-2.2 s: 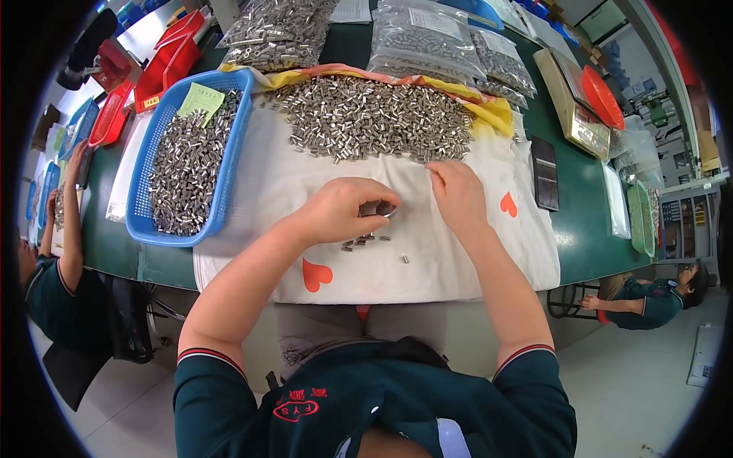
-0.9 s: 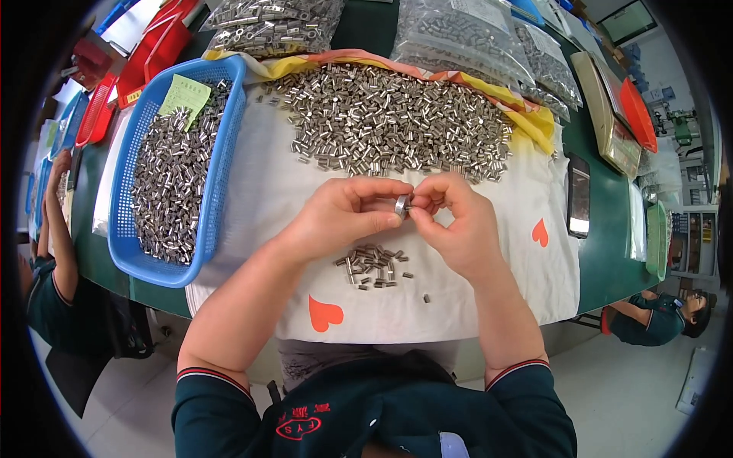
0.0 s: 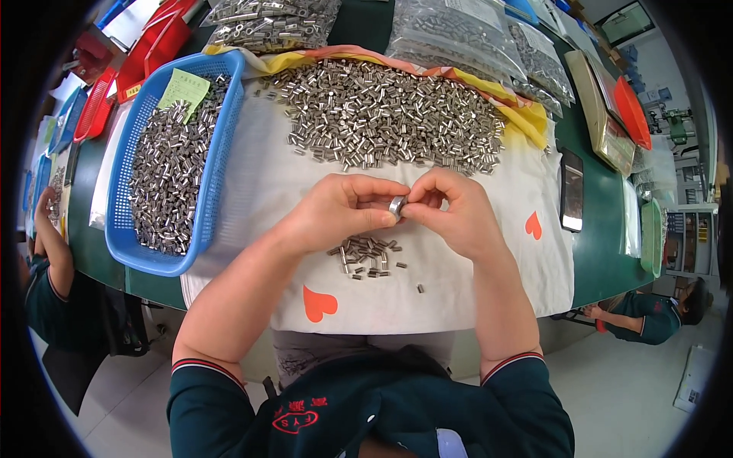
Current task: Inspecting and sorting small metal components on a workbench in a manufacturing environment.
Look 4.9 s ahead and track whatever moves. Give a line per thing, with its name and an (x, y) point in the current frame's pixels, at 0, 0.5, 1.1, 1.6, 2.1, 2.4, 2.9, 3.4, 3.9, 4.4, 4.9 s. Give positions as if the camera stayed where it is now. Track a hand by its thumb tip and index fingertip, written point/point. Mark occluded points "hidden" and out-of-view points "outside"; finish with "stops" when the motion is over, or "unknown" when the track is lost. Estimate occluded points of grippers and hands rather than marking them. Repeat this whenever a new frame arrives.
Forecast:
round steel ring gauge: (397, 205) (400, 208) (395, 192) (394, 192) (401, 223) (403, 230) (395, 193) (393, 199) (400, 222) (394, 190) (374, 189)
small metal cylinder: hidden (435, 168) (404, 195) (396, 207) (388, 218) hidden hidden hidden hidden hidden hidden
small metal cylinder: hidden hidden hidden hidden hidden (442, 173) (403, 196) (402, 201) hidden hidden hidden
small metal cylinder: hidden hidden hidden hidden hidden hidden hidden hidden (424, 164) (403, 192) hidden
left hand: (392, 219)/(406, 195) (392, 220)/(407, 194) (389, 206)/(402, 177) (391, 205)/(397, 179) (393, 236)/(408, 211) (391, 246)/(408, 221) (389, 208)/(398, 178) (389, 211)/(396, 183) (394, 237)/(406, 210) (393, 202)/(400, 174) (367, 205)/(378, 175)
right hand: (413, 209)/(413, 199) (439, 172)/(440, 168) (415, 199)/(413, 189) (409, 201)/(410, 196) (433, 195)/(434, 186) (451, 176)/(451, 172) (416, 201)/(413, 192) (410, 204)/(412, 194) (434, 170)/(438, 167) (417, 200)/(413, 191) (401, 200)/(405, 197)

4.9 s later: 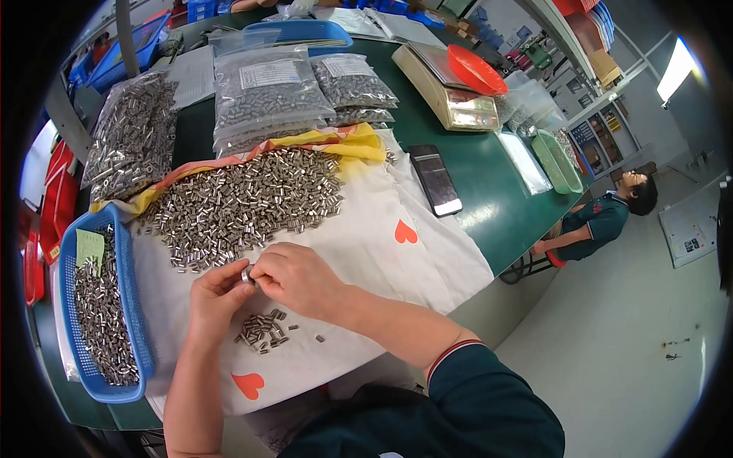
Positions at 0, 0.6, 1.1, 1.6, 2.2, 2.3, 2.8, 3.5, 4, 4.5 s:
round steel ring gauge: (247, 275) (284, 311) (265, 281) (258, 272) (284, 301) (289, 309) (273, 285) (257, 267) (259, 268) (291, 301)
small metal cylinder: hidden hidden hidden hidden hidden hidden (272, 234) (266, 263) (253, 272) hidden
left hand: (248, 290)/(245, 262) (282, 326)/(286, 301) (266, 295)/(267, 270) (258, 283)/(257, 257) (280, 314)/(282, 287) (285, 323)/(287, 297) (273, 300)/(275, 274) (258, 283)/(255, 254) (262, 283)/(258, 258) (289, 312)/(289, 287)
right hand: (263, 276)/(264, 272) (286, 231)/(285, 228) (282, 241)/(281, 238) (272, 272)/(266, 267) (281, 245)/(279, 240) (281, 235)/(278, 229) (279, 232)/(278, 228) (276, 261)/(271, 256) (270, 269)/(269, 262) (283, 230)/(282, 230)

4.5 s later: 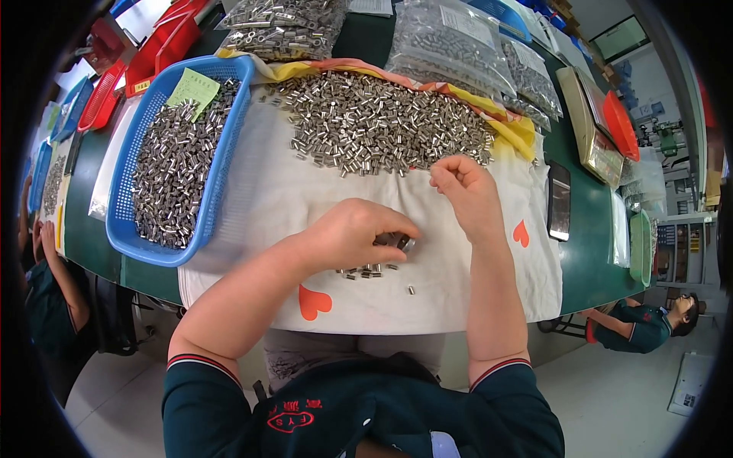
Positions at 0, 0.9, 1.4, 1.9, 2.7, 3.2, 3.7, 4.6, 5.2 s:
round steel ring gauge: (407, 243) (394, 196) (392, 196) (398, 220) (392, 195) (392, 209) (399, 222) (400, 229) (389, 193)
small metal cylinder: hidden (400, 201) (393, 208) (386, 216) hidden hidden hidden hidden hidden
small metal cylinder: hidden hidden hidden hidden (399, 199) (379, 208) hidden hidden hidden
left hand: (398, 252)/(411, 228) (389, 209)/(398, 182) (390, 209)/(395, 184) (392, 234)/(404, 208) (388, 207)/(395, 182) (388, 220)/(396, 197) (393, 235)/(403, 211) (390, 238)/(401, 212) (387, 205)/(393, 181)
right hand: (432, 173)/(430, 172) (408, 205)/(407, 199) (405, 204)/(406, 197) (419, 196)/(419, 190) (405, 205)/(403, 195) (409, 207)/(409, 199) (415, 176)/(415, 171) (411, 204)/(408, 195) (413, 193)/(412, 187)

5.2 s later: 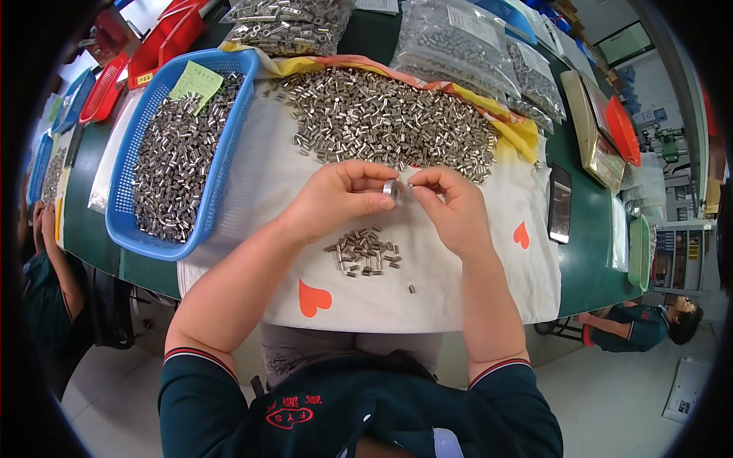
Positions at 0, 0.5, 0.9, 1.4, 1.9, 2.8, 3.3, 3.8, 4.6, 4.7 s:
round steel ring gauge: (392, 190) (392, 194) (400, 242) (393, 205) (396, 213) (402, 226) (393, 193) (390, 191) (400, 234) (399, 230)
small metal cylinder: (409, 185) (383, 195) hidden hidden hidden hidden hidden hidden hidden hidden
small metal cylinder: hidden hidden hidden hidden hidden (429, 165) (406, 189) hidden hidden hidden
left hand: (389, 203)/(395, 178) (390, 208)/(394, 184) (393, 259)/(403, 235) (390, 218)/(401, 194) (387, 208)/(395, 182) (397, 242)/(406, 216) (389, 207)/(397, 182) (388, 204)/(391, 179) (390, 251)/(400, 225) (392, 247)/(402, 221)
right hand: (415, 191)/(414, 185) (405, 206)/(408, 196) (445, 174)/(446, 170) (435, 181)/(436, 178) (407, 203)/(407, 195) (436, 168)/(437, 164) (417, 191)/(417, 187) (407, 200)/(407, 193) (396, 181)/(396, 177) (398, 181)/(397, 178)

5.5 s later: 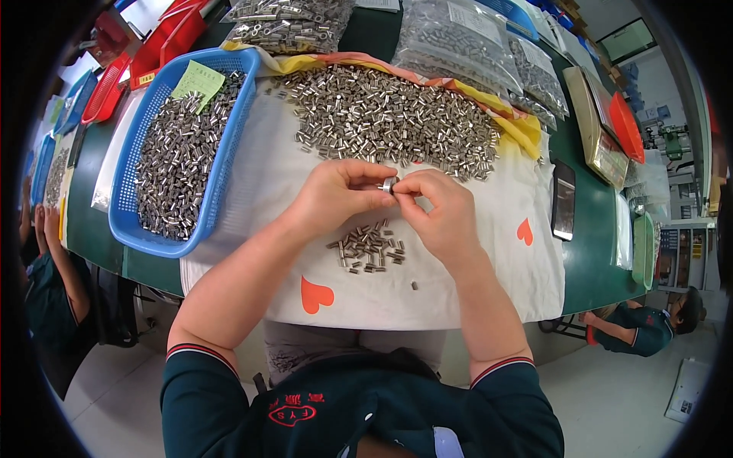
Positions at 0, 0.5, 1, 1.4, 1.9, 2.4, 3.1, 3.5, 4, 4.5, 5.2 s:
round steel ring gauge: (389, 185) (403, 233) (394, 186) (393, 191) (396, 198) (395, 197) (391, 188) (405, 221) (392, 185) (393, 190) (405, 224)
small metal cylinder: hidden (403, 164) (406, 183) hidden hidden hidden hidden hidden hidden hidden hidden
left hand: (389, 200)/(393, 176) (394, 247)/(407, 221) (390, 200)/(396, 174) (391, 204)/(396, 181) (394, 214)/(400, 190) (393, 209)/(400, 188) (391, 203)/(394, 178) (401, 236)/(408, 210) (391, 198)/(396, 178) (389, 204)/(392, 179) (397, 240)/(408, 215)
right hand: (403, 196)/(406, 187) (409, 173)/(409, 164) (414, 188)/(412, 181) (405, 199)/(407, 193) (419, 185)/(416, 180) (414, 174)/(416, 169) (405, 200)/(408, 192) (424, 170)/(425, 163) (417, 181)/(417, 177) (406, 199)/(406, 190) (415, 172)/(416, 164)

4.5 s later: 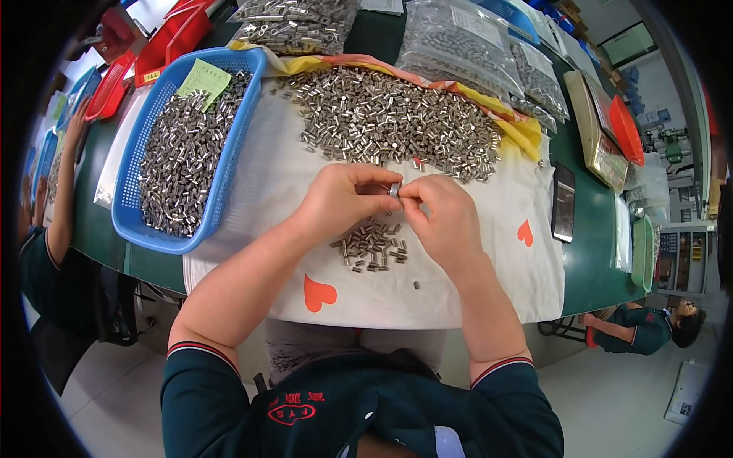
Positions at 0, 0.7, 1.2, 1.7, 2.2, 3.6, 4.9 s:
round steel ring gauge: (395, 190) (407, 224) (396, 182) (393, 186) (402, 217) (403, 214) (395, 190)
small metal cylinder: hidden (412, 167) (410, 182) hidden hidden hidden hidden
left hand: (391, 204)/(394, 179) (400, 240)/(410, 215) (394, 196)/(399, 174) (391, 199)/(395, 176) (398, 230)/(405, 205) (400, 228)/(407, 206) (393, 203)/(398, 179)
right hand: (409, 199)/(409, 190) (417, 173)/(418, 165) (419, 187)/(415, 181) (408, 197)/(410, 192) (427, 181)/(428, 176) (431, 172)/(432, 163) (410, 202)/(412, 195)

